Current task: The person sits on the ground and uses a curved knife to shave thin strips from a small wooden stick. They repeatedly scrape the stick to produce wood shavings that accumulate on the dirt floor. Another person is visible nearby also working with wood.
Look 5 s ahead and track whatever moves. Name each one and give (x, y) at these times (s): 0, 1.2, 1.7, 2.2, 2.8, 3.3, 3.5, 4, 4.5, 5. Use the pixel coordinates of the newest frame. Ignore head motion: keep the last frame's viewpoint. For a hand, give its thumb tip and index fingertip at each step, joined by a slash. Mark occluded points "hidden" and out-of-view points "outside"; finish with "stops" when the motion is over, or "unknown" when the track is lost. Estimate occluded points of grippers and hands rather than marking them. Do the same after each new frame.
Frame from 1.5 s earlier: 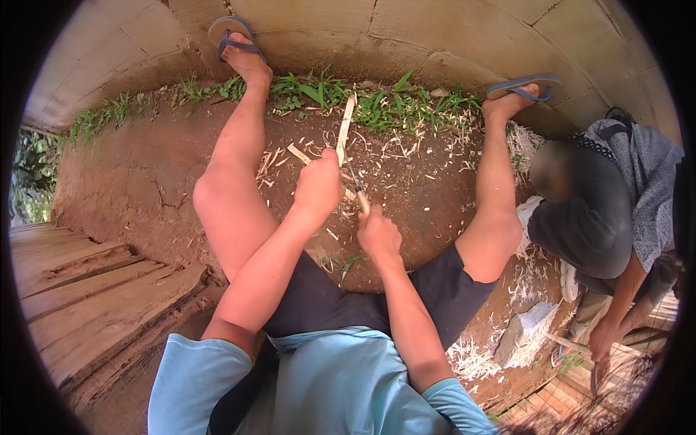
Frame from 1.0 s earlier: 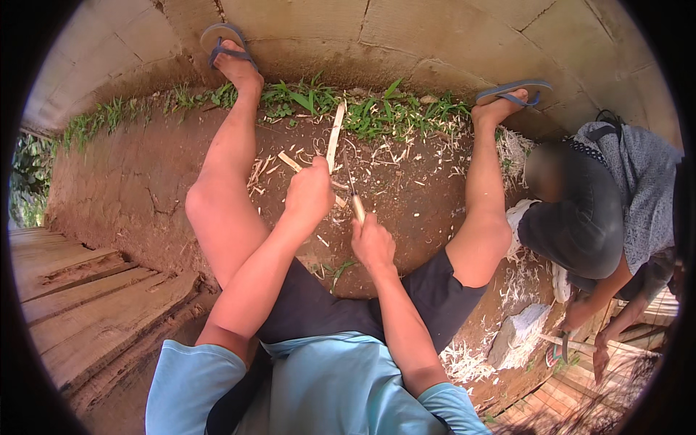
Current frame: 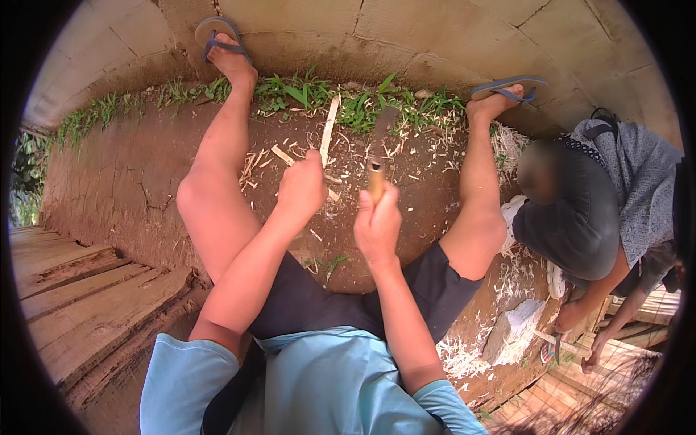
curved knife with wooden handle: (376, 162) (338, 195) (342, 200) (342, 198) (344, 178) (352, 204) (351, 191) (346, 197) stops
right hand: (366, 195)/(378, 189) (346, 221)/(359, 219) (343, 218)/(354, 219) (343, 220)/(351, 224) (346, 210)/(356, 219) (355, 223)/(369, 217) (359, 211)/(370, 202) (351, 223)/(361, 219) stops

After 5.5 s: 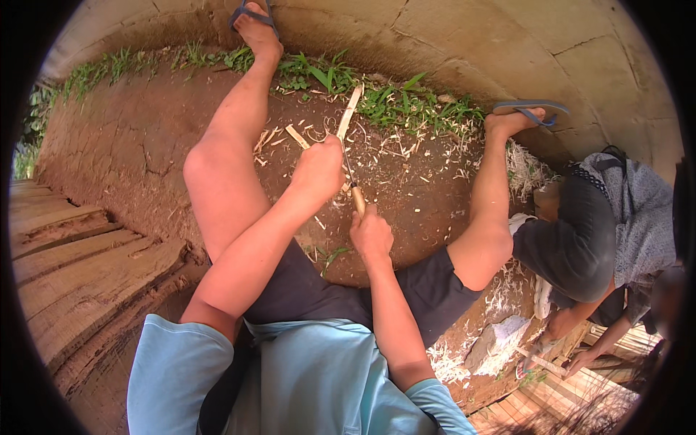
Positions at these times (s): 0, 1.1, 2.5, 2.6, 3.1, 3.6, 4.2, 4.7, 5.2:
curved knife with wooden handle: (353, 184) (353, 185) (353, 195) (354, 190) (353, 190) (357, 182) (366, 176) (353, 188) (403, 154)
right hand: (357, 209)/(370, 211) (350, 201)/(351, 209) (352, 216)/(364, 215) (353, 208)/(365, 208) (352, 214)/(361, 217) (356, 212)/(370, 210) (362, 202)/(370, 200) (354, 205)/(352, 216) (379, 190)/(386, 180)

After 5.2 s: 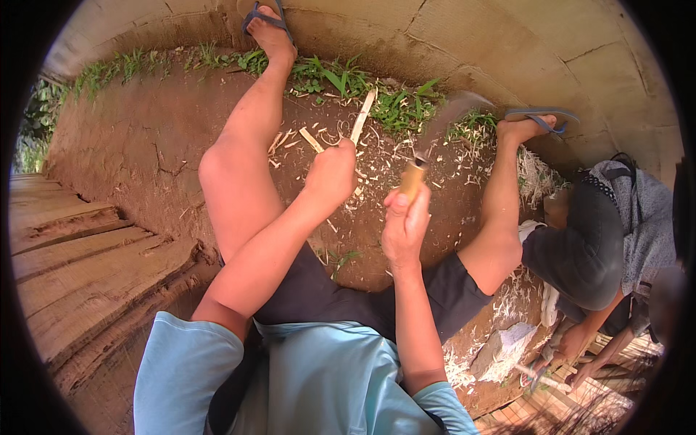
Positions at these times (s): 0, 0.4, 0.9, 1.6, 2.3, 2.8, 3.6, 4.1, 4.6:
curved knife with wooden handle: (420, 160) (365, 197) (419, 216) (367, 193) (371, 199) (366, 198) (371, 181) (368, 193) (367, 204)
right hand: (395, 196)/(401, 185) (365, 218)/(369, 227) (382, 203)/(389, 194) (358, 207)/(360, 214) (365, 219)/(377, 219) (366, 212)/(378, 216) (366, 203)/(378, 206) (365, 213)/(377, 213) (364, 226)/(376, 231)

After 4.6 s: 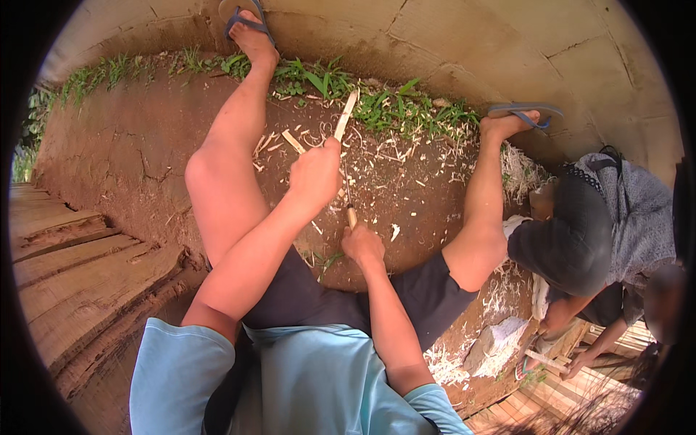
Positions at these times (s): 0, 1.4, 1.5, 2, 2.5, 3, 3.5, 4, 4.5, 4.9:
curved knife with wooden handle: (349, 206) (374, 159) (392, 161) (361, 174) (344, 184) (348, 200) (339, 179) (339, 169) (323, 202) (351, 193)
thin whittled wooden stick: hidden hidden hidden (341, 173) (334, 171) (328, 171) (322, 167) (319, 158) (312, 164) (335, 177)
left hand: (331, 165)/(325, 155) (324, 170)/(322, 159) (324, 170)/(322, 159) (330, 169)/(323, 161) (323, 169)/(318, 160) (318, 168)/(312, 160) (314, 162)/(308, 160) (314, 161)/(306, 158) (301, 158)/(295, 156) (325, 164)/(319, 158)
right hand: (348, 228)/(359, 232) (365, 197)/(364, 197) (372, 195)/(368, 191) (361, 200)/(361, 206) (341, 206)/(346, 212) (345, 223)/(354, 225) (339, 206)/(351, 194) (343, 208)/(348, 208) (325, 227)/(325, 226) (342, 213)/(350, 195)

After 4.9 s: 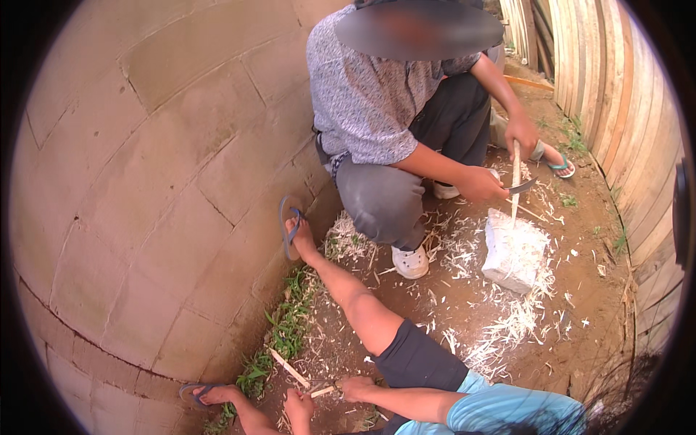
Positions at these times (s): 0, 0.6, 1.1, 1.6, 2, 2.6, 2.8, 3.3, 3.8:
curved knife with wooden handle: (336, 384) (297, 323) (218, 289) (224, 342) (234, 332) (227, 313) (222, 312) (216, 317) (206, 308)
thin whittled wooden stick: (316, 394) (283, 375) (246, 359) (251, 364) (259, 357) (250, 360) (243, 360) (246, 366) (240, 384)
left hand: (304, 398)/(299, 400) (280, 398)/(275, 399) (252, 398)/(258, 385) (274, 361)/(281, 354) (278, 364)/(285, 359) (260, 368)/(267, 367) (248, 372)/(255, 371) (259, 376)/(266, 378) (243, 389)/(242, 380)
right hand: (347, 394)/(340, 383) (287, 342)/(288, 342) (224, 324)/(222, 315) (251, 362)/(244, 353) (255, 349)/(252, 346) (238, 340)/(234, 334) (230, 340)/(227, 333) (226, 341)/(221, 329) (205, 320)/(218, 315)

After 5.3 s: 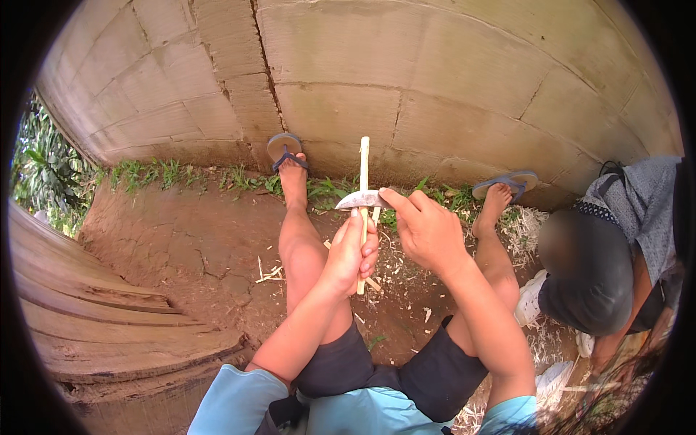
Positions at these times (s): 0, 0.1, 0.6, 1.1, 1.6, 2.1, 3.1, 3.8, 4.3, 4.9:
curved knife with wooden handle: (377, 199) (381, 184) (350, 174) (363, 172) (382, 172) (385, 171) (421, 175) (399, 175) (405, 182) (404, 184)
thin whittled wooden stick: (363, 217) (363, 216) (345, 220) (353, 219) (363, 223) (363, 220) (386, 226) (374, 224) stops
left hand: (354, 211)/(373, 229) (352, 210)/(369, 236) (333, 212)/(350, 243) (340, 212)/(361, 241) (353, 215)/(368, 247) (357, 215)/(367, 247) (383, 215)/(389, 247) (369, 217)/(379, 249) (378, 217)/(385, 249) (370, 219)/(380, 251)
right hand: (402, 217)/(386, 192) (409, 203)/(391, 178) (382, 194)/(359, 168) (391, 193)/(371, 167) (407, 194)/(391, 166) (411, 191)/(391, 170) (419, 184)/(439, 179) (394, 186)/(411, 188) (401, 191)/(420, 184) (400, 193)/(414, 180)

